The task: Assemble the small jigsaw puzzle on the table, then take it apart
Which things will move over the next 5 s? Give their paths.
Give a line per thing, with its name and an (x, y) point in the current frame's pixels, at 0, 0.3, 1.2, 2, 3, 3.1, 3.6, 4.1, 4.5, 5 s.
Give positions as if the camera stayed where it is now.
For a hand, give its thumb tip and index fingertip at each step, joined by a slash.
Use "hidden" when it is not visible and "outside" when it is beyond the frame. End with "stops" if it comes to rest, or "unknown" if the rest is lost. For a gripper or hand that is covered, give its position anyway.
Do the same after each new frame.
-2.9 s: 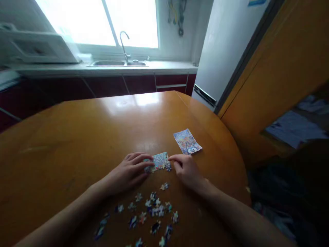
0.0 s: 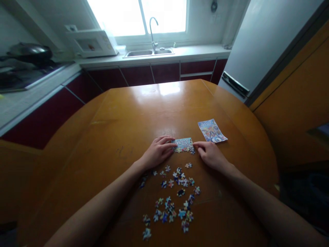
pale pink jigsaw piece: (189, 165) (189, 165) (188, 167) (186, 151) stops
right hand: (198, 148)/(191, 145) (199, 147)/(192, 143) (191, 168)/(191, 169) (187, 151)/(186, 153) (187, 152)/(188, 154) (190, 149)/(189, 151) (189, 152)/(187, 153) (190, 153)/(189, 154) (190, 155)/(189, 157) (191, 155)/(187, 155)

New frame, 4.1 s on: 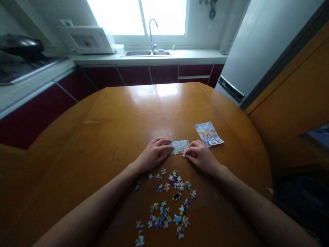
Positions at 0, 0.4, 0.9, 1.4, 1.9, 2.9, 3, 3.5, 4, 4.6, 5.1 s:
left hand: (169, 153)/(175, 149) (170, 153)/(175, 149) (169, 153)/(175, 149) (178, 166)/(186, 157) (179, 167)/(186, 156) (180, 160)/(185, 157) (181, 160)/(185, 157) (182, 160)/(188, 155) (181, 159)/(188, 156) (178, 154)/(186, 155) (177, 156)/(185, 156)
right hand: (187, 155)/(185, 157) (187, 158)/(185, 160) (188, 158)/(183, 158) (193, 151)/(186, 153) (193, 153)/(186, 157) (196, 151)/(187, 153) (197, 150)/(188, 153) (196, 153)/(189, 157) (196, 153)/(189, 157) (193, 156)/(185, 158) (193, 155)/(186, 157)

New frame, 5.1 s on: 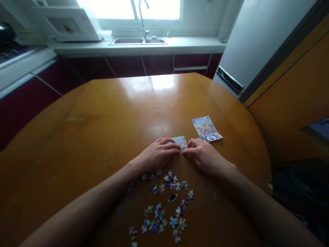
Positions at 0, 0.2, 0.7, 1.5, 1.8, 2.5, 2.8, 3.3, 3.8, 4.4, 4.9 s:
right hand: (189, 153)/(182, 155) (190, 153)/(182, 155) (189, 154)/(182, 156) (189, 154)/(182, 155) (189, 154)/(181, 153) (189, 154)/(181, 153) (189, 156)/(182, 153) (187, 155)/(183, 149) (183, 153)/(183, 152) stops

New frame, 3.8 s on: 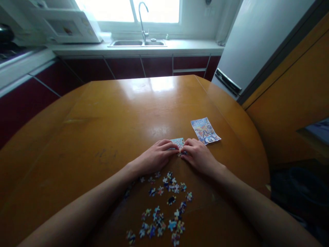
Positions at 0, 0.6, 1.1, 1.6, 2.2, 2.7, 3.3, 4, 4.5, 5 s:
left hand: (169, 155)/(182, 154) (169, 154)/(181, 154) (169, 155)/(180, 155) (170, 155)/(180, 157) (171, 157)/(182, 156) (173, 158)/(183, 156) (172, 153)/(181, 153) (170, 155)/(180, 156) (166, 150)/(176, 148) (167, 153)/(180, 155)
right hand: (181, 155)/(181, 154) (181, 155)/(181, 157) (180, 154)/(181, 158) (180, 154)/(182, 157) (194, 150)/(186, 155) (192, 153)/(186, 158) (187, 152)/(185, 153) (183, 151)/(186, 153) (183, 149)/(186, 152) (181, 151)/(186, 152)

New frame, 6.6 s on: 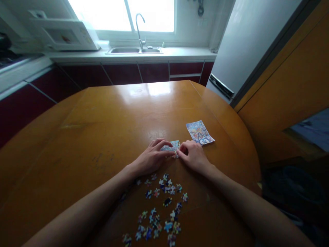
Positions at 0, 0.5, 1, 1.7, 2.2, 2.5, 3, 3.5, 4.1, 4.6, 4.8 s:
left hand: (165, 154)/(176, 155) (158, 144)/(167, 142) (157, 143)/(165, 141) (156, 144)/(165, 142) (153, 142)/(160, 139) (151, 140)/(157, 138) stops
right hand: (178, 151)/(182, 154) (185, 142)/(186, 149) (185, 142)/(186, 148) (186, 143)/(186, 149) (185, 145)/(185, 151) (184, 146)/(185, 151) (184, 147)/(185, 152) (182, 150)/(182, 152) (178, 229)/(179, 230) (177, 229)/(181, 234) (179, 230)/(181, 239)

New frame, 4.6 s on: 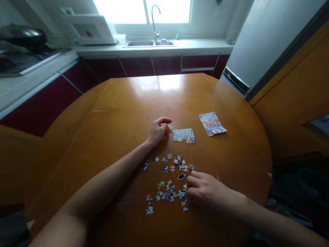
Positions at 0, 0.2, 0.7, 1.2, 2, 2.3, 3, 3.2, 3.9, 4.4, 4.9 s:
yellow multicolored jigsaw piece: (188, 199) (187, 198) (185, 140) (185, 141) (188, 140) (187, 140) (184, 141) stops
left hand: (166, 125)/(172, 122) (166, 125)/(171, 122) (175, 134)/(182, 138) (178, 139)/(184, 141) (184, 143)/(186, 143) (184, 143)/(185, 143) (177, 133)/(180, 136) (177, 134)/(180, 137) (177, 139)/(184, 142) (170, 129)/(176, 132) (169, 129)/(175, 131)
right hand: (189, 196)/(192, 200) (191, 196)/(192, 203) (186, 139)/(184, 140) (188, 138)/(186, 140) (191, 136)/(189, 137) (189, 137)/(187, 139) (186, 142)/(184, 144) (186, 142)/(184, 144) (189, 143)/(183, 147) (187, 141)/(183, 143) (191, 140)/(184, 142)

